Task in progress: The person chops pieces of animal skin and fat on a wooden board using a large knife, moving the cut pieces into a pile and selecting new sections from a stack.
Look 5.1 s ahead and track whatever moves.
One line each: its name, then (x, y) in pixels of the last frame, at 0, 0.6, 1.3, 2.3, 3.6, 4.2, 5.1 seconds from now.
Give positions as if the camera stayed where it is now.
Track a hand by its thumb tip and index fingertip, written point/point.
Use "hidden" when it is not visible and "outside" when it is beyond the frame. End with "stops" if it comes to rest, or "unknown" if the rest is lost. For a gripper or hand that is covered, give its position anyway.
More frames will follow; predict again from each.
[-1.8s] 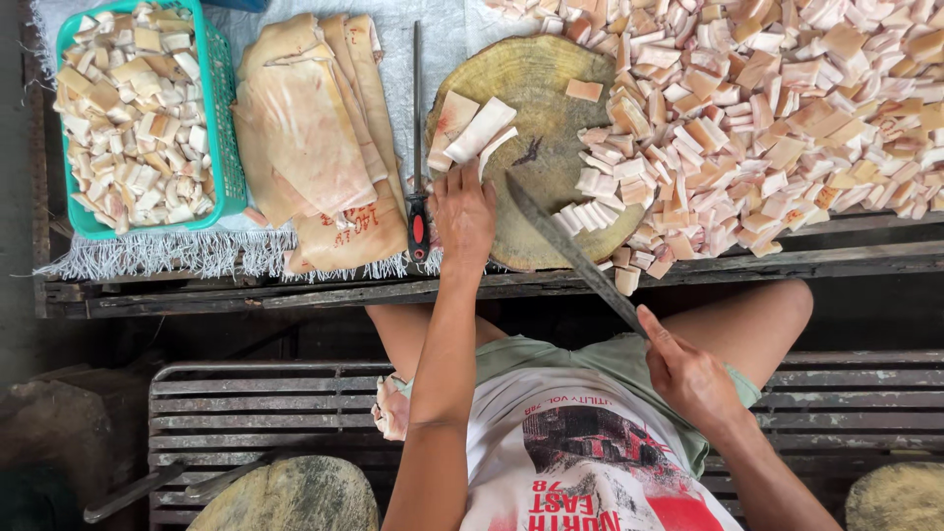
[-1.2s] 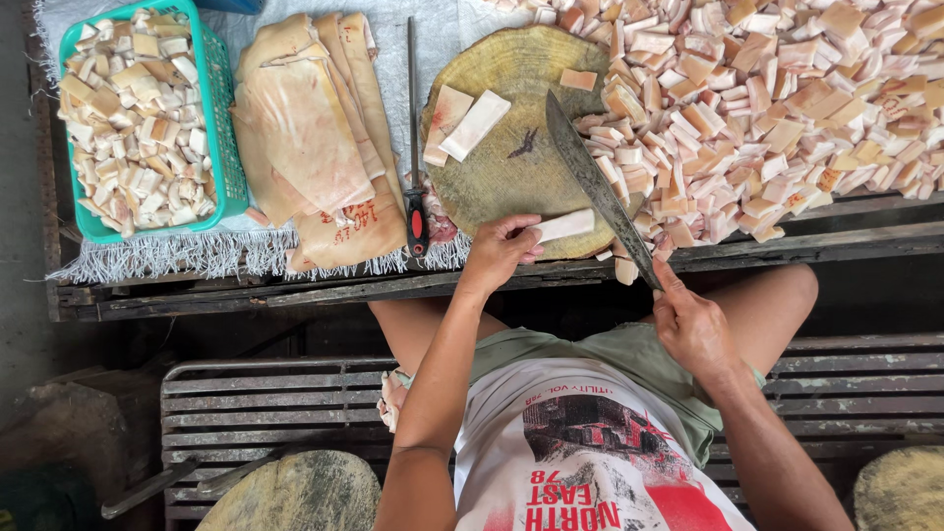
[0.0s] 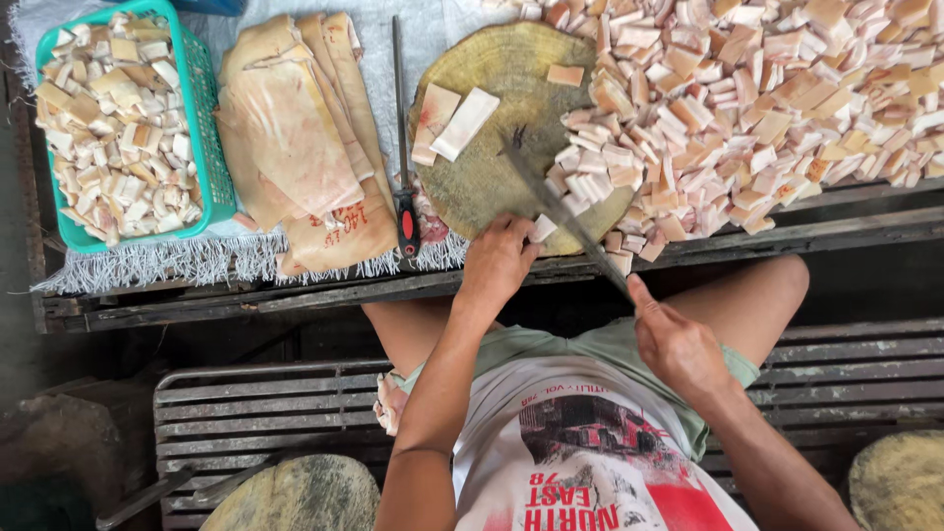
large knife with wooden handle: (572, 224) (584, 194) (597, 185) (582, 210) (584, 209) (590, 182) (679, 175)
white strip of skin and fat: (465, 124) (468, 123) (553, 226) (552, 229) (537, 229) (537, 229) hidden
pinkish strip of skin and fat: (434, 124) (434, 124) (434, 124) (434, 124) (434, 124) (439, 129) (547, 234)
left hand: (537, 247)/(529, 234) (466, 165)/(442, 132) (526, 256)/(535, 224) (506, 254)/(523, 236) (508, 223)/(514, 216) (449, 164)/(419, 133) (501, 268)/(516, 250)
right hand: (641, 323)/(634, 277) (654, 287)/(644, 245) (651, 284)/(648, 240) (638, 308)/(633, 268) (645, 327)/(645, 280) (650, 277)/(644, 235) (676, 310)/(693, 276)

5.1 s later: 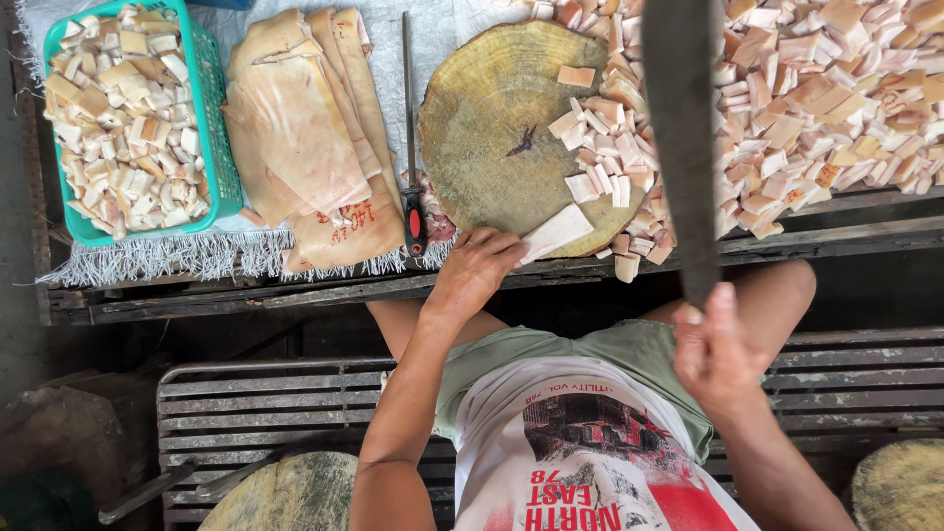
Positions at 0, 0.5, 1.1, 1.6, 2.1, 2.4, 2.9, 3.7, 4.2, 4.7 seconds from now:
large knife with wooden handle: (690, 177) (671, 181) (624, 186) (619, 187) (579, 212) (503, 181) (498, 140) stops
pile of chopped skin pieces: (760, 103) (760, 103) (760, 103) (760, 103) (760, 103) (760, 103) (760, 103) (832, 29) (818, 47) (880, 6)
left hand: (506, 266)/(522, 248) (514, 257)/(530, 241) (517, 254)/(530, 239) (525, 250)/(528, 240) (517, 247)/(511, 244) (482, 233)/(474, 225) (521, 221)/(526, 180) (715, 183)/(663, 100) (731, 176)/(722, 99) (843, 107)/(848, 16)
right hand: (683, 313)/(702, 280) (682, 319)/(707, 282) (655, 319)/(660, 281) (657, 323)/(669, 289) (616, 291)/(612, 239) (516, 217)/(517, 176) (556, 225)/(550, 183) (663, 196)/(747, 170) (683, 150)/(764, 132) (767, 84)/(866, 69)

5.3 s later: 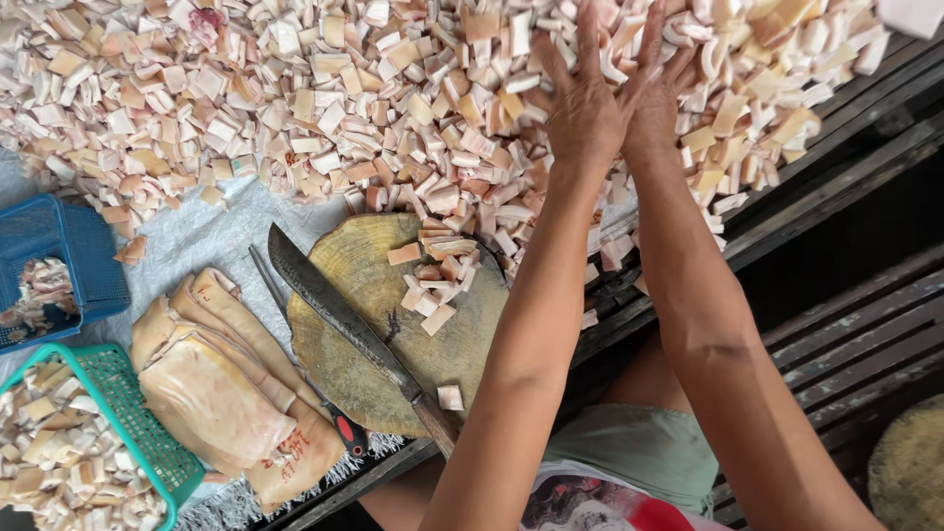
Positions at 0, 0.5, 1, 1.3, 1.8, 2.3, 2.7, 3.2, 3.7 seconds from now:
pile of chopped skin pieces: (597, 89) (580, 135) (563, 126) (539, 109) (501, 89) (497, 103) (481, 233) stops
left hand: (649, 68)/(579, 9) (629, 335)/(577, 275) (611, 281)/(548, 234) (565, 228)/(507, 202) (493, 167)/(433, 158) (466, 144)/(433, 124) (443, 302)/(393, 264) (508, 348)/(458, 309) (555, 380)/(538, 343)
right hand: (607, 80)/(664, 10) (685, 226)/(726, 171) (559, 245)/(588, 176) (528, 218)/(546, 149) (451, 155)/(450, 82) (465, 123)/(436, 83) (471, 308)/(438, 273) (436, 237)/(420, 207) (540, 355)/(525, 320)

